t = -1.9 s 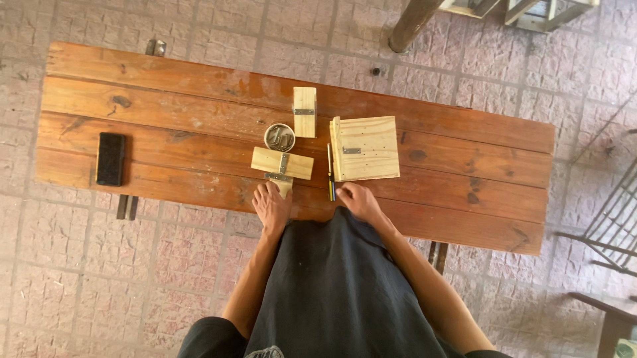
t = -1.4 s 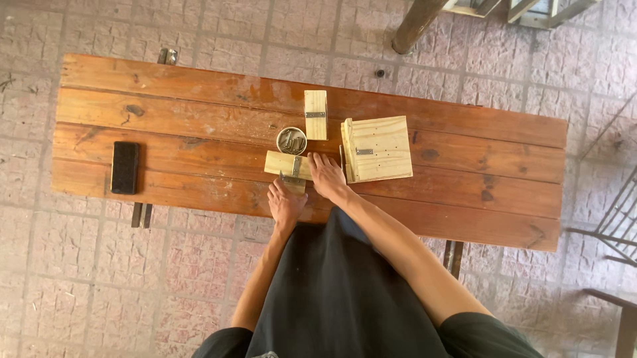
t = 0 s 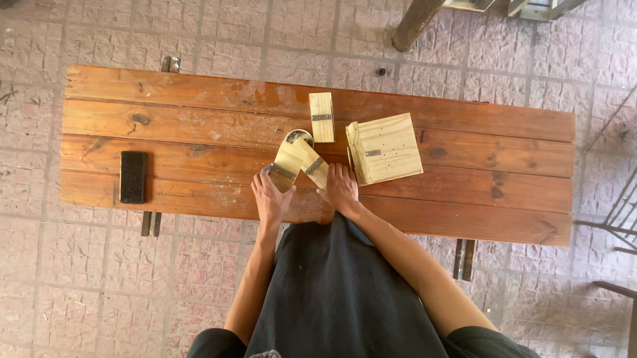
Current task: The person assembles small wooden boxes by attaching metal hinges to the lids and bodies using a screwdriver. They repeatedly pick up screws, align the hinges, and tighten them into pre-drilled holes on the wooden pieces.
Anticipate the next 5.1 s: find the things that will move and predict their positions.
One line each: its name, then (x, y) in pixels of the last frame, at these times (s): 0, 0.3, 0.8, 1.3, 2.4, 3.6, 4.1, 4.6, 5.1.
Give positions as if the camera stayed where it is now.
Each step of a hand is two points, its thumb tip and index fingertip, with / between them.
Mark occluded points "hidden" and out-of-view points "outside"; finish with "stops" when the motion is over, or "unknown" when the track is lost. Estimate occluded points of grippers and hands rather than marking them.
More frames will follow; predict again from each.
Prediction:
small wooden panel with metal bracket: (285, 166) (307, 155) (369, 135) (417, 129) (371, 134) (393, 137) stops
square wooden box base with attached side: (385, 149) (385, 149) (385, 149) (383, 151) (381, 155) (377, 162) (377, 168) (384, 165) (386, 164)
left hand: (293, 191)/(270, 171) (310, 181)/(290, 157) (378, 164)/(348, 139) (377, 147)/(348, 131) (370, 150)/(351, 133) (357, 159)/(350, 138) (359, 163)/(353, 144) (376, 129)/(373, 113) (385, 140)/(391, 132)
right hand: (320, 193)/(331, 167) (320, 193)/(330, 164) (370, 152)/(367, 142) (417, 143)/(423, 143) (390, 128)/(378, 124) (404, 163)/(413, 158) (405, 167)/(413, 162) (396, 173)/(391, 157) (395, 177)/(387, 162)

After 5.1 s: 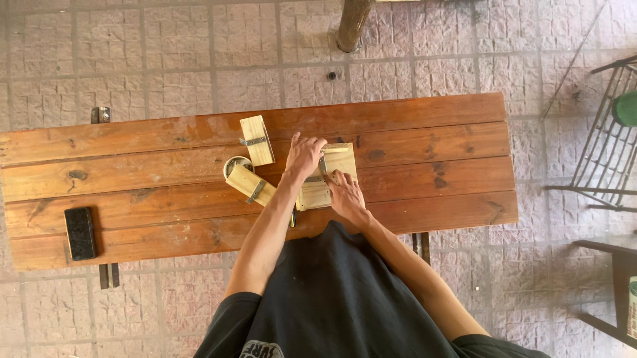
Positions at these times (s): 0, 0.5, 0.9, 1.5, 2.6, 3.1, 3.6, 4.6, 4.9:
small wooden panel with metal bracket: (253, 187) (253, 187) (253, 187) (253, 187) (258, 191) (259, 194) (262, 203) stops
left hand: (321, 155)/(325, 145) (324, 156)/(328, 149) (321, 154)/(328, 146) (323, 155)/(329, 149) (240, 165)/(237, 157) (233, 187)/(229, 178) (232, 205)/(231, 199) (242, 180)/(244, 174) (242, 179)/(242, 174)

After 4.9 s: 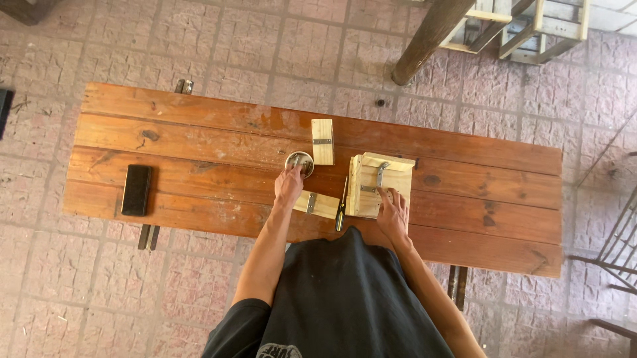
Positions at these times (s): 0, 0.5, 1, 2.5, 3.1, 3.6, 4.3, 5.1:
black and yellow screwdriver: (341, 212) (341, 212) (341, 212) hidden hidden hidden (354, 230) (411, 183)
small metal screw: hidden (300, 164) (337, 164) hidden hidden hidden hidden (375, 188)
left hand: (305, 175)/(304, 171) (298, 176)/(301, 173) (338, 166)/(338, 164) (377, 189)/(376, 192) stops
right hand: (383, 207)/(377, 188) (384, 208)/(378, 190) (385, 208)/(379, 190) (385, 212)/(383, 202) (346, 241)/(349, 233) (338, 238)/(344, 231) (351, 241)/(348, 229) (409, 181)/(412, 177)

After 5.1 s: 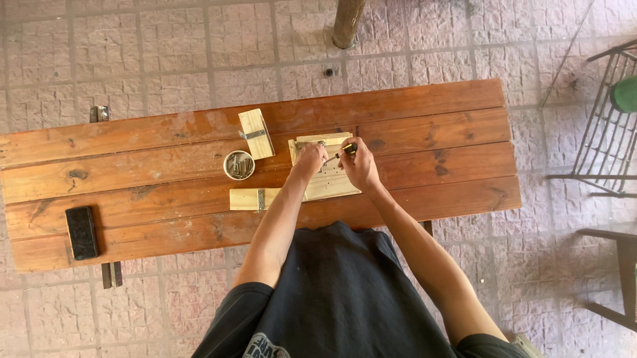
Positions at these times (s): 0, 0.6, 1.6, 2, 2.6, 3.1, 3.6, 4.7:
black and yellow screwdriver: (344, 152) (348, 150) (338, 146) (337, 147) (331, 146) (330, 148) stops
left hand: (324, 162)/(330, 164) (324, 162)/(330, 165) (320, 162)/(328, 164) (302, 146)/(306, 139) (299, 173)/(290, 151) (305, 143)/(306, 126) (302, 144)/(309, 138) (341, 145)/(333, 140)
right hand: (341, 151)/(343, 146) (345, 149)/(346, 146) (333, 147)/(336, 139) (331, 152)/(331, 144) (325, 153)/(329, 148) (322, 155)/(333, 152) (323, 155)/(332, 151) (327, 150)/(332, 150)

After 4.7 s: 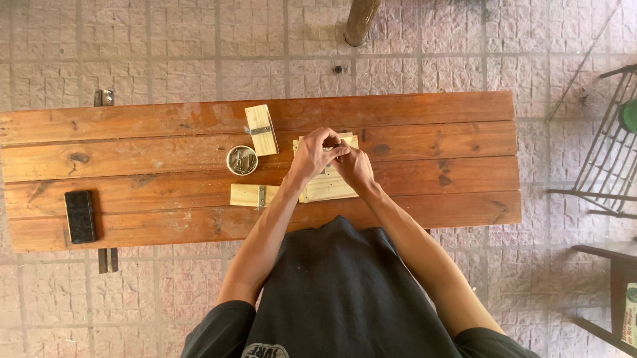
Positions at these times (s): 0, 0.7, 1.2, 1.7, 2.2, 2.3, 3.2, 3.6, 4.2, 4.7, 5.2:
left hand: (347, 151)/(339, 144) (347, 154)/(345, 142) (345, 155)/(346, 151) (350, 161)/(342, 150) (340, 152)/(340, 144) (344, 155)/(337, 144) (344, 161)/(338, 152) (341, 152)/(345, 144) (340, 160)/(343, 153) (341, 153)/(335, 143) (328, 140)/(324, 123)

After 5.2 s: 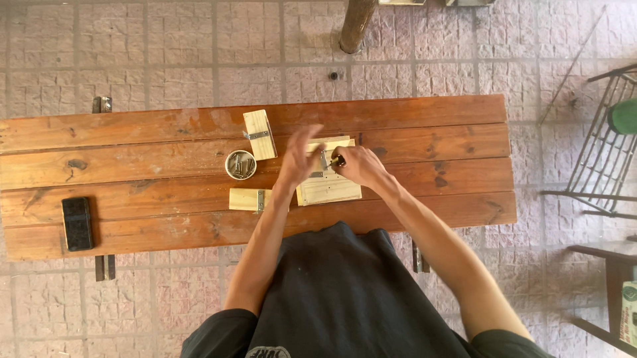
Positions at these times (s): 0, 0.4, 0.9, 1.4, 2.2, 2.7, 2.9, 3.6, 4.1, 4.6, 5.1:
left hand: (327, 143)/(323, 127) (319, 178)/(293, 160) (306, 181)/(295, 163) (308, 174)/(294, 159) (322, 153)/(318, 147) (323, 149)/(326, 143) stops
right hand: (335, 169)/(337, 161) (340, 165)/(344, 171) (342, 169)/(346, 174) (343, 168)/(346, 174) (344, 171)/(345, 174) (337, 169)/(338, 174) (335, 168)/(338, 175) (330, 160)/(330, 162) (340, 168)/(344, 175) (326, 166)/(326, 170) (334, 169)/(340, 170)

